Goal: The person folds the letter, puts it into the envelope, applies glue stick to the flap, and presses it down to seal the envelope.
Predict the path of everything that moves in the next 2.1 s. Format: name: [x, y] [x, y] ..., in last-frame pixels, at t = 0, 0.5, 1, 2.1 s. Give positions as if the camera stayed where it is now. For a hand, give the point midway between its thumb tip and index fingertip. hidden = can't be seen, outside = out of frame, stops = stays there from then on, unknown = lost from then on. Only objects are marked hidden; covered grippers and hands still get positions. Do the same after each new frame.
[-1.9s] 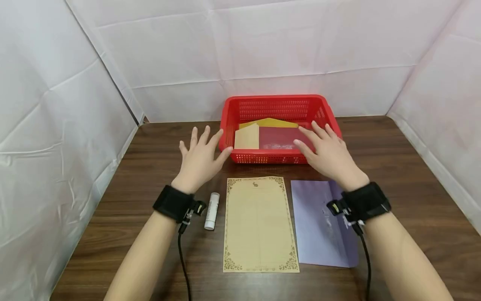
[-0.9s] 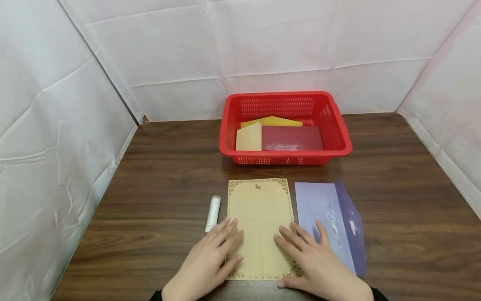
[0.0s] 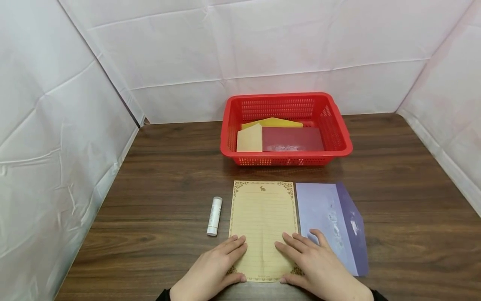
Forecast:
cream letter paper with ornate border: [264, 230] [263, 228] [262, 219] [261, 204]
left hand: [249, 256] [249, 255] [231, 218] [233, 154]
right hand: [277, 257] [276, 251] [284, 237] [293, 252]

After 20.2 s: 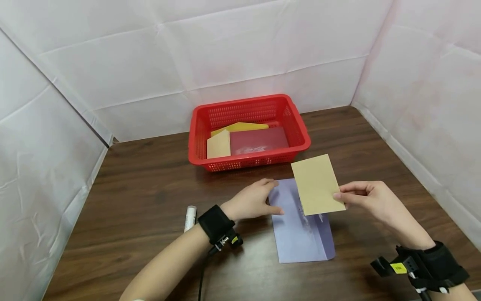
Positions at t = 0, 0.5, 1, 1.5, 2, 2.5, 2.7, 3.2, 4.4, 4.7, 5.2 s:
cream letter paper with ornate border: [318, 185] [323, 188] [304, 192] [287, 197] [278, 201] [274, 201] [274, 201] [274, 202] [270, 205] stops
lavender envelope: [301, 221] [299, 220] [276, 219] [257, 220] [256, 221] [256, 220] [256, 220] [257, 220] [256, 221] [255, 221] hidden
left hand: [282, 195] [288, 204] [266, 205] [247, 208] stops
right hand: [334, 192] [339, 194] [318, 197] [299, 197] [289, 195] [285, 193] [284, 194] [284, 194] [276, 196] [274, 198] [271, 201]

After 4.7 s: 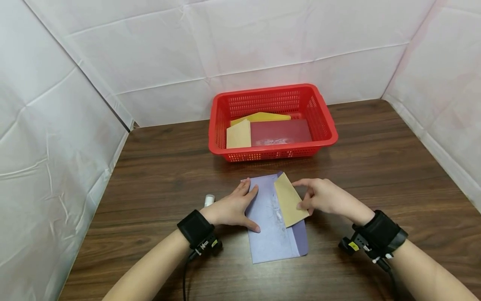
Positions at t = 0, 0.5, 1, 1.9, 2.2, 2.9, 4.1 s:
right hand: [295, 194] [292, 197] [293, 200] [285, 202] [285, 205] [289, 207] [281, 206]

